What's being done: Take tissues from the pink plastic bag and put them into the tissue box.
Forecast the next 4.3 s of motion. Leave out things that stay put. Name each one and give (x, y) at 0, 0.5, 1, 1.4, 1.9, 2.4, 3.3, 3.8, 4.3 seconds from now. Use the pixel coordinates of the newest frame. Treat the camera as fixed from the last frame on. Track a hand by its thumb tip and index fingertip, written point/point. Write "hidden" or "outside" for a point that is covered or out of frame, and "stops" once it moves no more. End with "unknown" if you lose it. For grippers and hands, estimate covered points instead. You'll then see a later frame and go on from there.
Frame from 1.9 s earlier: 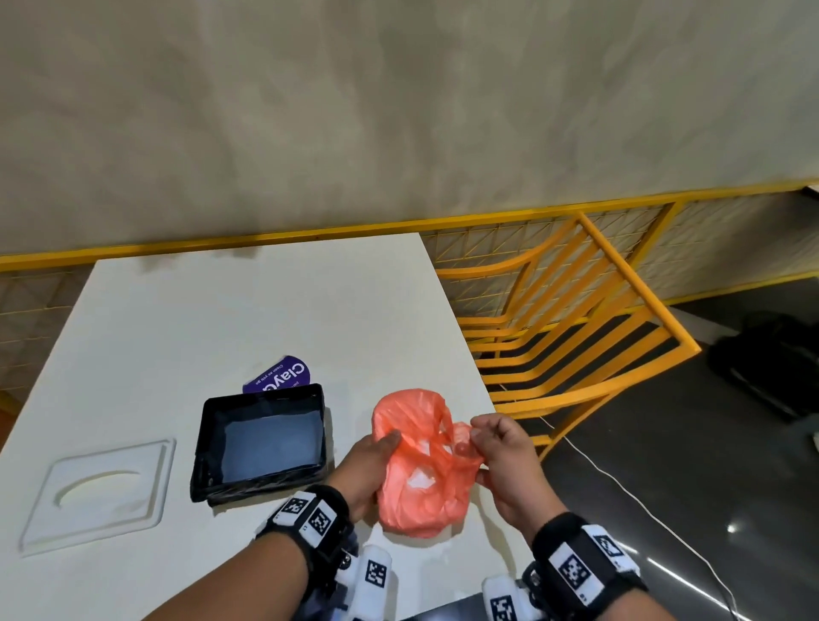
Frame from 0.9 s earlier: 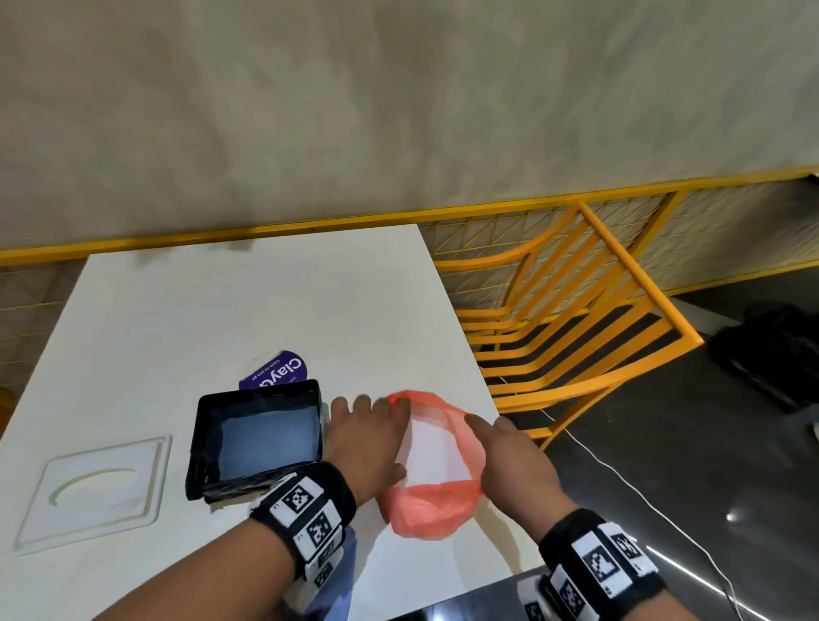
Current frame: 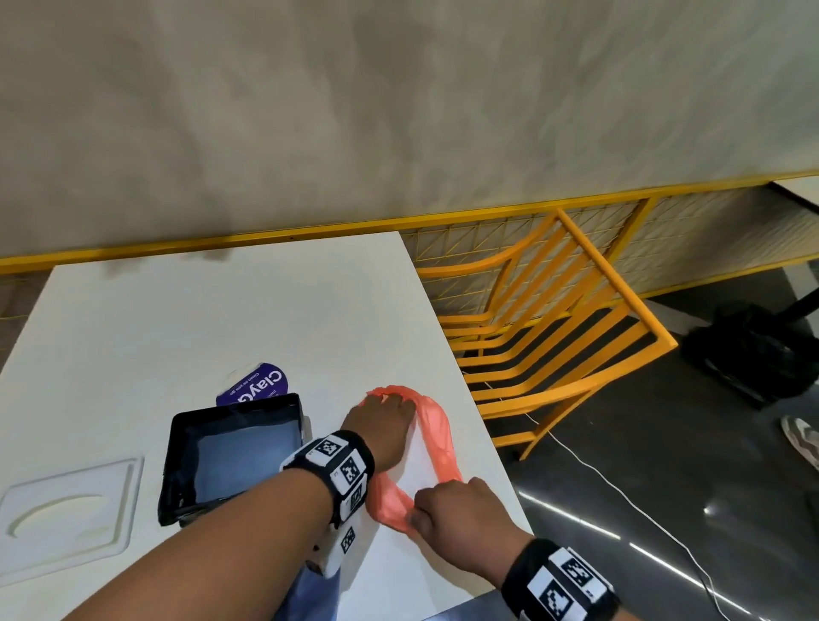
pink plastic bag: (416, 461) (426, 473) (425, 476) (427, 478) (411, 463) (411, 463) (411, 463) (411, 463) (433, 462)
stack of white tissues: (416, 464) (416, 464) (432, 455) (431, 447) (365, 400) (243, 448) (243, 452) (240, 446) (241, 462)
left hand: (392, 432)/(405, 405) (402, 468)/(408, 418) (403, 460)/(424, 422) (407, 449)/(406, 444) (325, 404)/(327, 379) (199, 466)/(208, 440) (198, 463)/(210, 453) (268, 454)/(262, 458) (416, 437)/(422, 423)
right hand: (416, 509)/(431, 520) (417, 509)/(433, 471) (434, 479)/(458, 435) (444, 479)/(466, 425) (435, 423)/(403, 386) (286, 449)/(270, 436) (244, 454)/(247, 457) (344, 438)/(332, 432) (453, 477)/(441, 476)

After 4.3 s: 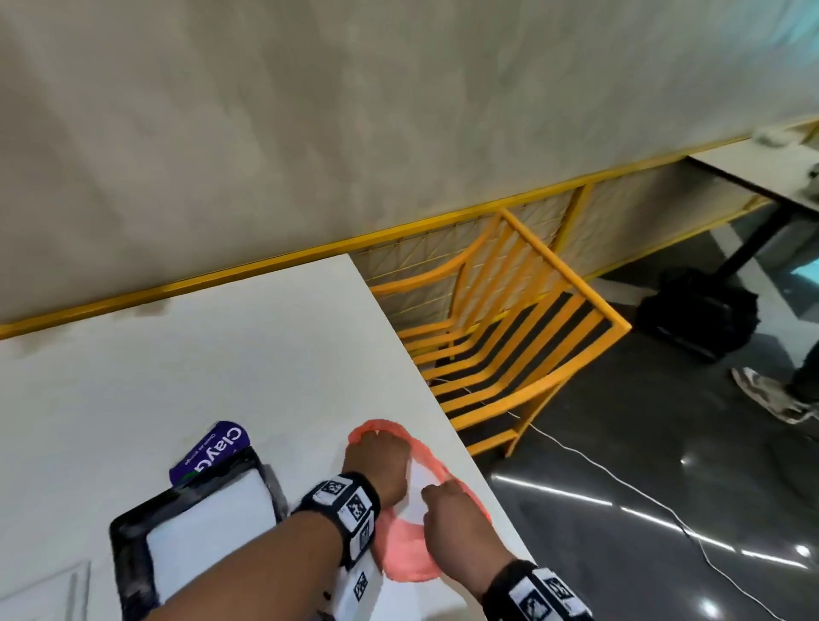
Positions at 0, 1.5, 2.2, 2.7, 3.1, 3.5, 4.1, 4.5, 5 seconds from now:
pink plastic bag: (412, 502) (426, 516) (294, 552) stops
stack of white tissues: (415, 490) (422, 491) (320, 477) (140, 482) (147, 499) (135, 521) (196, 538) (195, 539) (201, 524)
left hand: (392, 474)/(396, 456) (391, 552)/(408, 520) (285, 490)/(284, 443) (77, 512)/(95, 465) (79, 538)/(91, 483) (67, 535)/(84, 502) (131, 530)/(122, 493) (139, 580)/(110, 532) (111, 529)/(110, 503)
right hand: (435, 511)/(423, 512) (437, 507)/(434, 459) (356, 483)/(343, 428) (185, 474)/(178, 425) (166, 483)/(156, 452) (174, 494)/(166, 484) (221, 484)/(213, 470) (248, 484)/(236, 472) (279, 497)/(253, 495)

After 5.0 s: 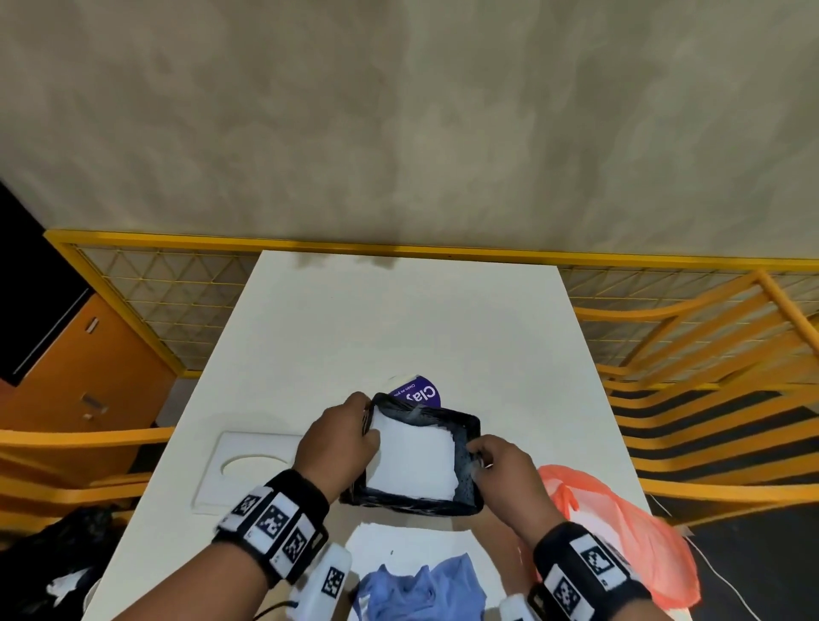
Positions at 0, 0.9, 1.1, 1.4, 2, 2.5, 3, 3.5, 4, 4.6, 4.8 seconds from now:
pink plastic bag: (617, 535) (603, 550) (598, 548) (604, 550) (605, 566) (604, 573) (621, 593) (645, 613) (599, 570) stops
stack of white tissues: (599, 528) (599, 528) (599, 528) (599, 528) (599, 528) (584, 564) (613, 534) (640, 536) (629, 473) (494, 476) (473, 475)
left hand: (369, 428)/(368, 407) (522, 467)/(534, 465) (600, 534)/(603, 533) (597, 530)/(621, 522) (579, 544)/(607, 531) (585, 530)/(598, 531) (598, 543)/(598, 470) (627, 522)/(624, 474) (627, 506)/(602, 444) (474, 444)/(489, 445) (445, 431)/(463, 450)
right hand: (483, 470)/(464, 456) (603, 529)/(586, 521) (640, 566)/(615, 563) (649, 591)/(627, 579) (607, 586)/(608, 553) (588, 576)/(596, 542) (642, 593)/(619, 550) (641, 552)/(642, 513) (644, 485)/(625, 439) (554, 415)/(491, 416) (542, 422)/(457, 413)

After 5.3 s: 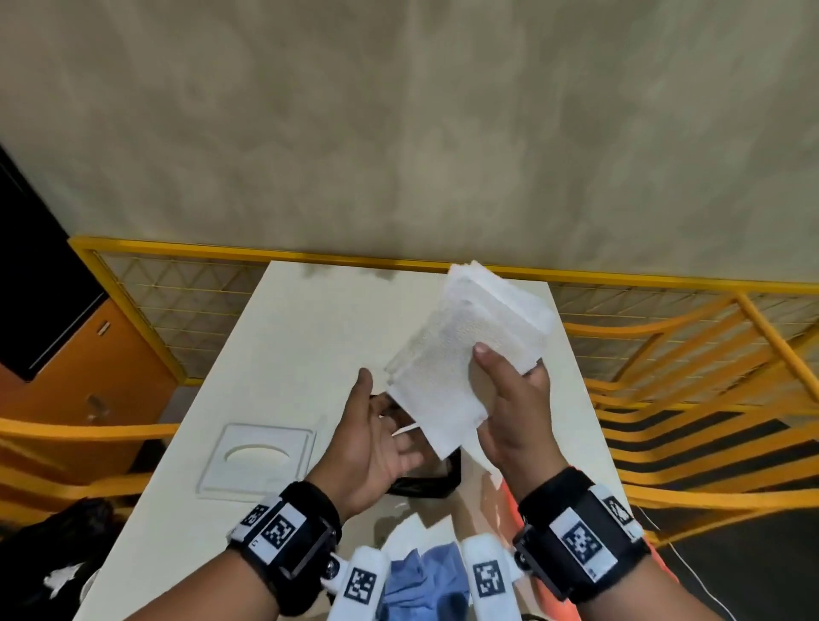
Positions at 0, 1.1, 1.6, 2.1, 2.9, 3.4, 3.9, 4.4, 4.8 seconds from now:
pink plastic bag: (544, 557) (544, 557) (544, 557) (544, 557) (601, 542) (605, 550) (613, 538) (599, 568) (532, 544)
stack of white tissues: (467, 357) (406, 441) (408, 443) (409, 452) (400, 446) stops
stack of white tissues: hidden hidden hidden hidden (567, 529) (563, 527) (573, 525) (600, 506) (570, 441)
left hand: (373, 367)/(417, 386) (369, 422)/(365, 404) (374, 432)/(375, 406) (370, 466)/(378, 443) (550, 520)/(554, 523) (544, 505)/(547, 507) (550, 517)/(561, 507) (570, 526)/(555, 461) (522, 410)/(513, 394)
right hand: (470, 352)/(482, 327) (442, 433)/(442, 412) (446, 437)/(440, 420) (446, 461)/(433, 452) (582, 534)/(576, 508) (588, 539)/(568, 520) (570, 547)/(561, 507) (620, 510)/(610, 487) (597, 450)/(584, 410)

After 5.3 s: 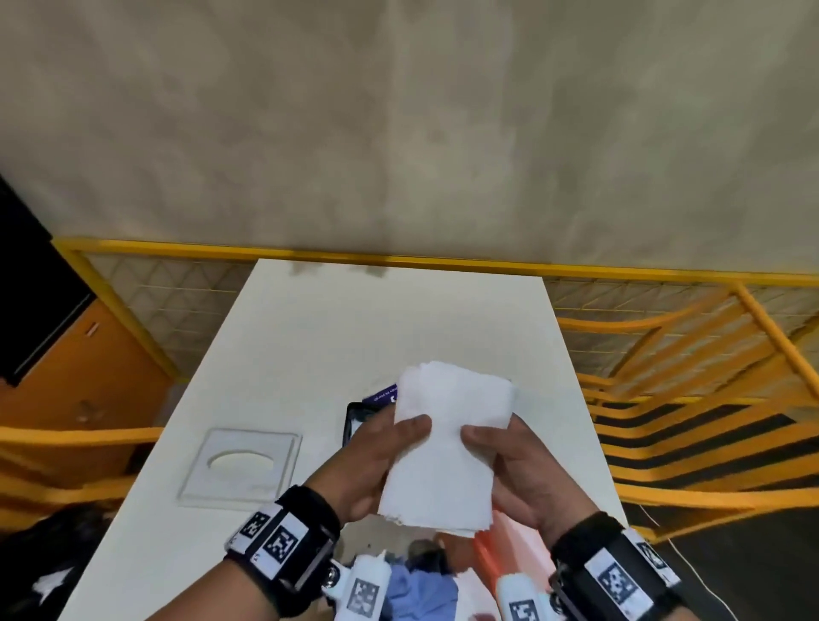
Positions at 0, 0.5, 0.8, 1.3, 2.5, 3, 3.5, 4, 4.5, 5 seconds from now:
pink plastic bag: (514, 553) (514, 553) (514, 553) (514, 553) (514, 553) (553, 578) (566, 564) (548, 563) (543, 562) (540, 554)
stack of white tissues: (445, 446) (402, 439) (413, 454) (394, 439) (401, 448) stops
thin bunch of white tissues: hidden hidden hidden hidden hidden (526, 568) (537, 541) (545, 537) (555, 549) (634, 491)
left hand: (433, 421)/(446, 409) (390, 412)/(402, 405) (409, 454)/(412, 434) (363, 428)/(366, 403) (360, 458)/(373, 441) (516, 534)/(527, 529) (518, 537)/(536, 517) (517, 543)/(543, 518) (518, 515)/(538, 498) (558, 496)/(536, 465)
right hand: (458, 431)/(441, 398) (432, 401)/(416, 393) (419, 425)/(403, 424) (429, 427)/(420, 415) (422, 444)/(411, 426) (547, 563)/(533, 548) (533, 578)/(541, 505) (521, 550)/(514, 532) (561, 552)/(548, 532) (665, 502)/(662, 489)

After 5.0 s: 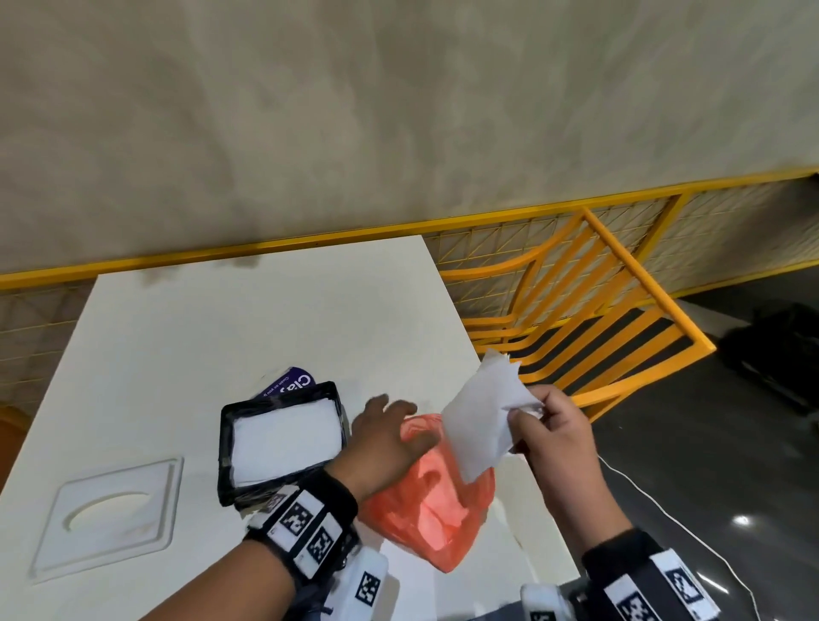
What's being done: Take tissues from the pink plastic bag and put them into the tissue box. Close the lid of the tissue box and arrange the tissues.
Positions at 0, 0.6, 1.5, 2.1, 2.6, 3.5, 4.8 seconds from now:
pink plastic bag: (431, 495) (377, 491) stops
white lid with oval slot: (109, 517) (109, 517) (109, 517) (109, 517) (109, 517) (115, 512) (282, 431)
thin bunch of white tissues: (486, 415) (317, 420) (282, 436) (284, 438) (275, 437) (281, 431) (281, 431)
left hand: (435, 438)/(419, 415) (307, 403)/(322, 399) (236, 447)/(240, 417) (250, 469)/(257, 430) (250, 461)/(250, 422) (77, 526)/(46, 536) (235, 438)/(208, 426)
right hand: (514, 416)/(507, 406) (353, 405)/(359, 367) (313, 427)/(307, 404) (321, 438)/(304, 428) (300, 451)/(293, 427) (98, 530)/(129, 502) (313, 454)/(323, 396)

